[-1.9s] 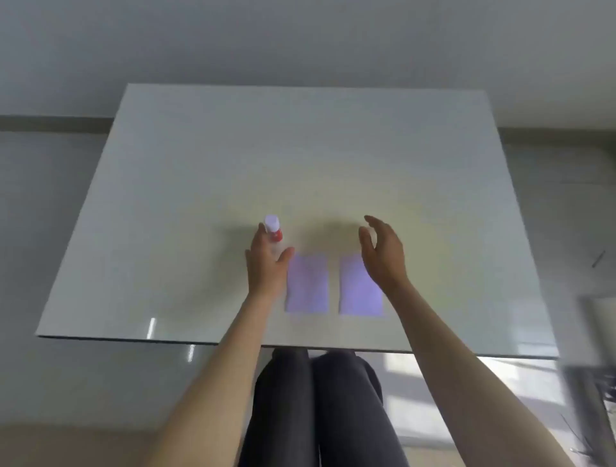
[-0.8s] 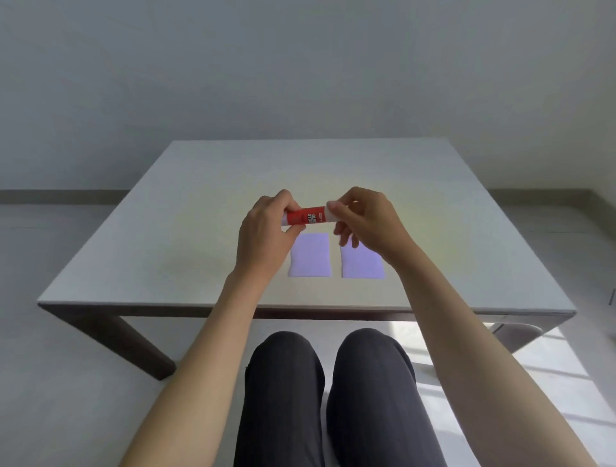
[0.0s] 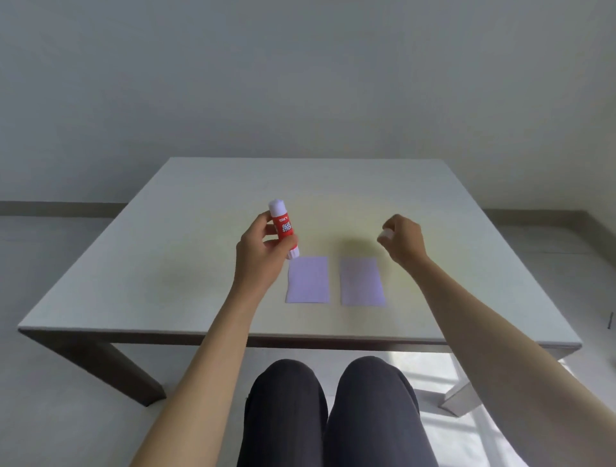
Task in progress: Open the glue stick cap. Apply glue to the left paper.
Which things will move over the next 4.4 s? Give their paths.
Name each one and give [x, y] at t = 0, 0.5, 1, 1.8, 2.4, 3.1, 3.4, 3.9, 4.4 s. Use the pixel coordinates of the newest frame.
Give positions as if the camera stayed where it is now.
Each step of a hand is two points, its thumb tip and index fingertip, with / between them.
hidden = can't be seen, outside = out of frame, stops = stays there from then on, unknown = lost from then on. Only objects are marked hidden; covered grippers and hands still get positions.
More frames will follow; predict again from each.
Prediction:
red and white glue stick: [284, 229] [294, 229] [299, 230] [321, 230] [330, 238] [349, 252] [322, 255] [326, 261] [320, 282]
left hand: [295, 235]/[291, 220] [309, 222]/[293, 226] [307, 225]/[300, 229] [329, 227]/[324, 228] [332, 241]/[339, 226] [290, 281]/[292, 250] [296, 290]/[297, 255] [298, 299]/[297, 257] [299, 300]/[296, 257]
right hand: [384, 237]/[386, 230] [340, 233]/[350, 207] [322, 236]/[320, 236] [341, 242]/[329, 258] [328, 264]/[345, 276] [349, 246]/[341, 255] [322, 259]/[319, 249] [330, 265]/[316, 250] [322, 290]/[308, 275]

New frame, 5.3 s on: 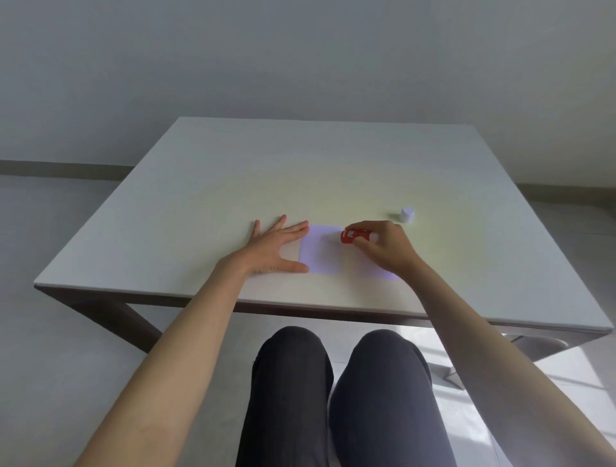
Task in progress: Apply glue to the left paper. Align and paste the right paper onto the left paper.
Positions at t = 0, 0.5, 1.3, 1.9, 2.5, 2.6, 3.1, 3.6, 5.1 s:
red and white glue stick: [356, 236] [337, 238] [361, 230] [355, 218] [282, 183] [278, 177] [277, 193] stops
small lavender paper sheet: [321, 249] [321, 249] [321, 249] [321, 249] [321, 249] [321, 249] [322, 246] [310, 267] [379, 244]
left hand: [308, 268]/[309, 225] [309, 268]/[308, 225] [308, 267]/[311, 222] [306, 264]/[304, 218] [286, 172]/[287, 177] [282, 165]/[279, 169] [282, 185]/[276, 186] [280, 180]/[247, 160] [352, 245]/[353, 252]
right hand: [352, 236]/[345, 232] [333, 241]/[327, 232] [370, 230]/[359, 229] [362, 224]/[353, 215] [313, 264]/[315, 243] [309, 272]/[311, 251] [300, 286]/[311, 260] [326, 312]/[321, 314] [397, 262]/[404, 272]

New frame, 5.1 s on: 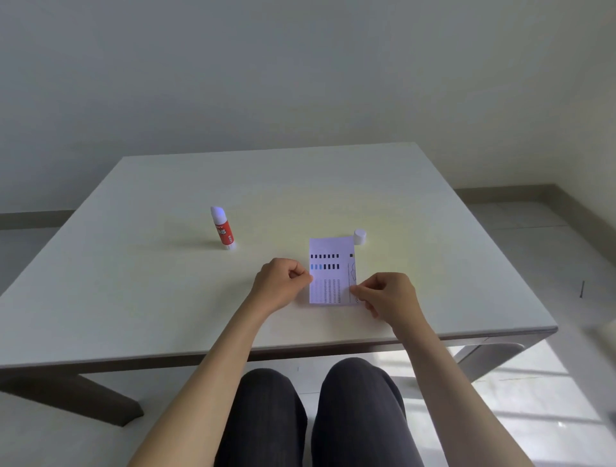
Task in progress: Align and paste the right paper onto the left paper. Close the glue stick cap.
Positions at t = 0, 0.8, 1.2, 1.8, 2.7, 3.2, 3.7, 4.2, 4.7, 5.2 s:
red and white glue stick: [223, 229] [223, 229] [223, 229] [223, 229] [223, 229] [223, 229] [223, 229] [223, 229] [223, 229] [242, 226]
small lavender paper sheet: [333, 272] [334, 274] [333, 278] [299, 281] [284, 288] stops
left hand: [307, 275]/[307, 283] [310, 279]/[308, 285] [313, 278]/[306, 270] [290, 296]/[285, 255] [291, 298]/[288, 256] [290, 298]/[287, 255] [290, 296]/[288, 256] [290, 298]/[286, 256] [239, 252]/[203, 227] [248, 228]/[252, 227]
right hand: [353, 288]/[360, 298] [357, 291]/[362, 298] [354, 288]/[350, 268] [324, 284]/[323, 268] [271, 328]/[285, 284] [296, 315]/[317, 267] [267, 318]/[282, 271] [295, 289]/[303, 253] [287, 307]/[306, 258] [290, 285]/[294, 256]

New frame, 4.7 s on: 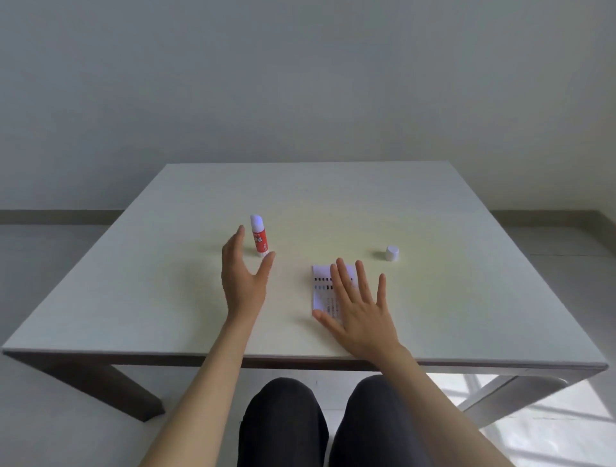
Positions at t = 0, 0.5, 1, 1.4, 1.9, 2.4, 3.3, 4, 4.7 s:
red and white glue stick: [260, 237] [277, 228] [303, 247] [309, 244] [312, 246] [303, 250] [314, 263] [317, 287] [315, 260]
white glue stick cap: [392, 253] [392, 253] [392, 253] [392, 253] [392, 253] [392, 253] [337, 242] [338, 277] [325, 246]
left hand: [271, 252]/[239, 226] [283, 229]/[286, 229] [309, 250]/[312, 238] [318, 244]/[323, 242] [319, 245]/[319, 242] [321, 250]/[300, 246] [327, 268]/[317, 252] [331, 291]/[325, 275] [324, 269]/[315, 260]
right hand: [317, 309]/[336, 263] [321, 287]/[326, 259] [303, 272]/[323, 275] [327, 257]/[312, 270] [328, 262]/[312, 273] [330, 257]/[347, 233] [331, 242]/[339, 235] [333, 258]/[345, 283] [354, 255]/[359, 293]

